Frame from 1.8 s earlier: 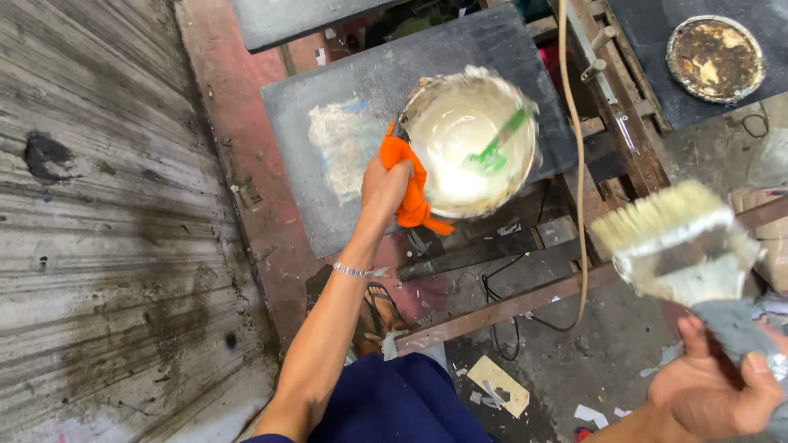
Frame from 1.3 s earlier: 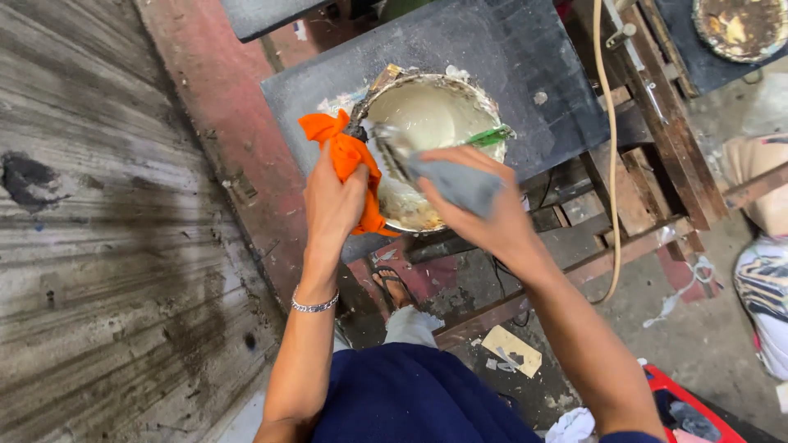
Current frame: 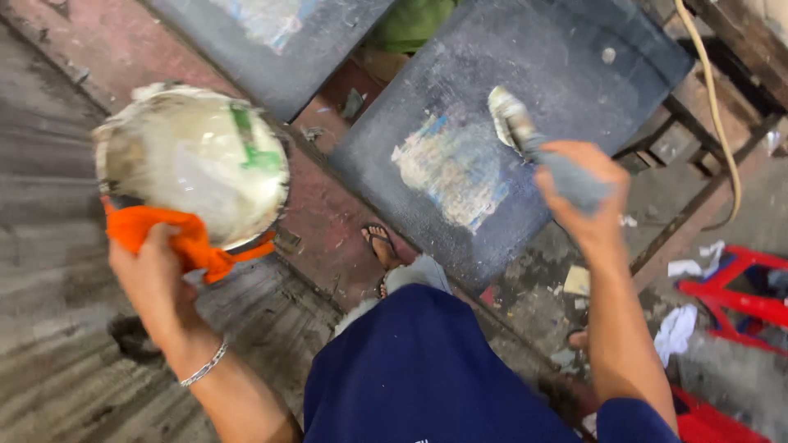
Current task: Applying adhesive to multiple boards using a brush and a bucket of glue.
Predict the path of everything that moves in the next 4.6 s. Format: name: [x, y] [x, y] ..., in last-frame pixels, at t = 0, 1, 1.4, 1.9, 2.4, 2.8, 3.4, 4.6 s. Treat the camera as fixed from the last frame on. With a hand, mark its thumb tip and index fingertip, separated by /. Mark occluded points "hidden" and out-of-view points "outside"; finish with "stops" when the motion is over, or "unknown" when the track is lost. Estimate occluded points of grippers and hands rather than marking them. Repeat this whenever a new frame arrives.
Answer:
round glue bucket with green stirrer: [193, 166] outside outside outside outside outside outside outside
orange cloth: [179, 240] outside outside outside outside outside outside outside
wide brush with gray wrapped handle: [538, 150] outside outside outside outside outside outside outside
left hand: [168, 229]/[114, 195] outside outside outside outside outside outside outside
right hand: [539, 170]/[542, 154] [291, 11]/outside outside outside outside outside outside outside

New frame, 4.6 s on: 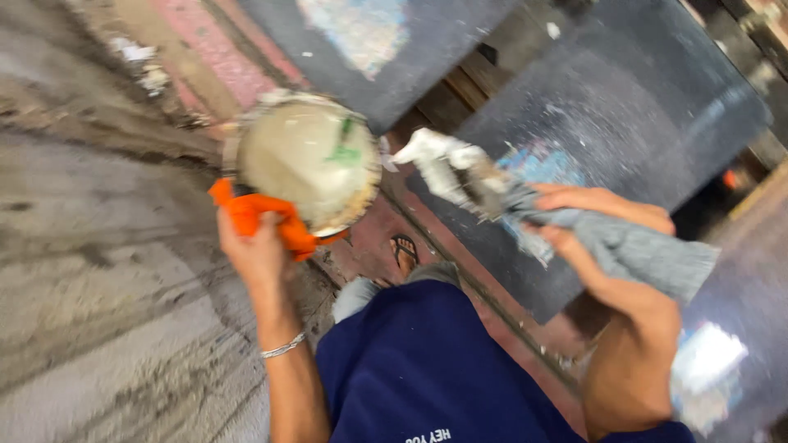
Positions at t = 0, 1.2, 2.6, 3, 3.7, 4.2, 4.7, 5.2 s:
round glue bucket with green stirrer: [304, 164] [104, 10] outside outside outside outside outside outside
orange cloth: [268, 218] [80, 68] outside outside outside outside outside outside
wide brush with gray wrapped handle: [529, 207] [567, 158] outside outside outside outside outside outside
left hand: [272, 218]/[248, 195] [85, 60]/[30, 20] outside outside outside outside outside outside
right hand: [540, 223]/[538, 208] [567, 159]/[570, 155] outside outside outside outside outside outside

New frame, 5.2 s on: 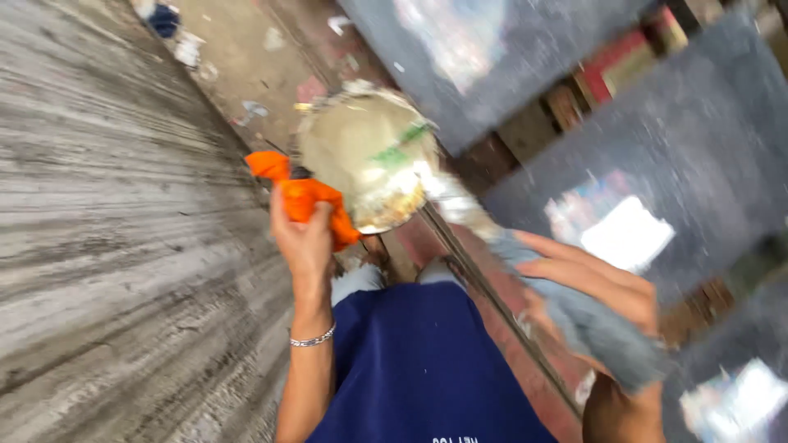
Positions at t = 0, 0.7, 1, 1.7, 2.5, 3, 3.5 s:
round glue bucket with green stirrer: [367, 160] [325, 99] [261, 51] outside outside outside outside
orange cloth: [305, 199] [256, 114] [204, 81] outside outside outside outside
wide brush with gray wrapped handle: [511, 252] [317, 63] outside outside outside outside outside
left hand: [325, 202]/[296, 178] [278, 130]/[254, 96] [216, 84]/[197, 59] outside outside unknown
right hand: [526, 316]/[511, 272] [316, 85]/[292, 49] outside outside outside outside outside

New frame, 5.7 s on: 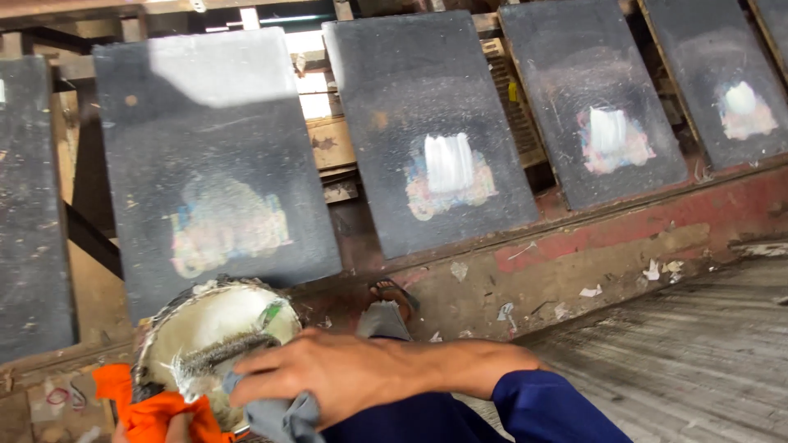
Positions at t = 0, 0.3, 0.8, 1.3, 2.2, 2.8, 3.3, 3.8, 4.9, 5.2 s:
round glue bucket with green stirrer: [215, 345] [171, 354] [47, 312] outside outside outside hidden hidden hidden hidden
orange cloth: [154, 412] [97, 428] outside outside outside outside hidden hidden hidden hidden
wide brush with gray wrapped handle: [246, 381] [134, 413] outside outside [189, 222] [302, 298] [545, 372] [694, 361] outside outside
left hand: [192, 405]/[135, 408] [128, 426]/[62, 430] outside outside outside outside unknown
right hand: [294, 406]/[237, 403] outside/[111, 431] [18, 348]/outside [2, 252]/outside [192, 251]/[182, 231] [316, 322]/[335, 304] [571, 400]/[555, 398] [721, 387]/[703, 370] outside outside

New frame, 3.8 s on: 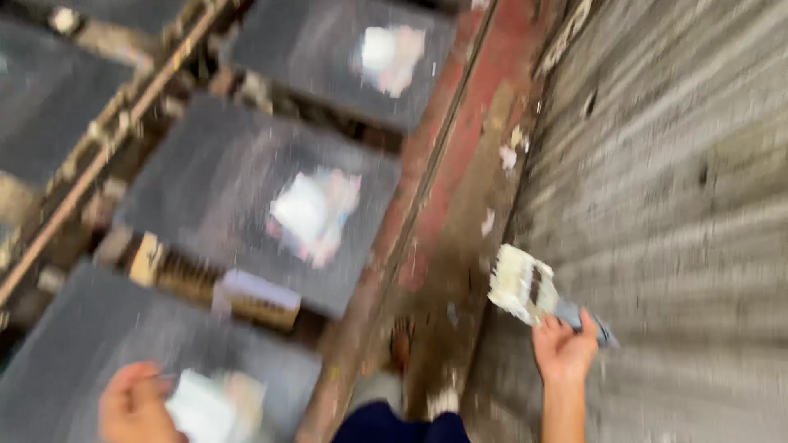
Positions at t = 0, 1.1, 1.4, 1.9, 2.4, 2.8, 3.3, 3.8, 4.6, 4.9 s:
wide brush with gray wrapped handle: [548, 302] outside outside outside outside outside outside outside outside outside
left hand: [146, 384]/[149, 367] outside outside outside outside outside outside outside outside outside
right hand: [581, 309]/[562, 299] outside outside outside outside outside outside outside outside outside

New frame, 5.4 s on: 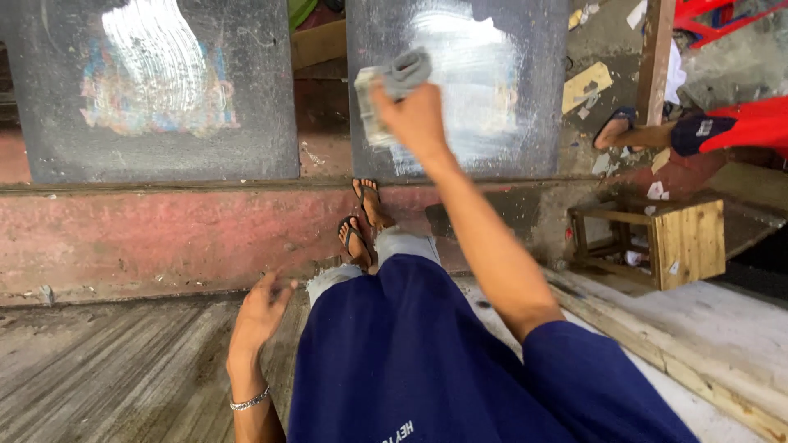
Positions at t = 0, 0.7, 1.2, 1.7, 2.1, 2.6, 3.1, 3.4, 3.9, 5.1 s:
wide brush with gray wrapped handle: [388, 86] [417, 3] [387, 0] [392, 53] [525, 114] [563, 130] [561, 32] outside outside [239, 121]
left hand: [292, 286]/[289, 268] [304, 231]/[296, 221] [322, 218]/[312, 209] [304, 242]/[300, 229] [260, 320]/[252, 311] [232, 316]/[229, 306] [183, 279]/[187, 274] [190, 247]/[194, 239] [134, 302]/[148, 295] outside
right hand: [373, 90]/[369, 94] outside outside/[367, 21] [372, 50]/[383, 44] [512, 113]/[510, 120] [560, 121]/[560, 131] [558, 16]/[568, 23] outside outside [222, 112]/[239, 127]

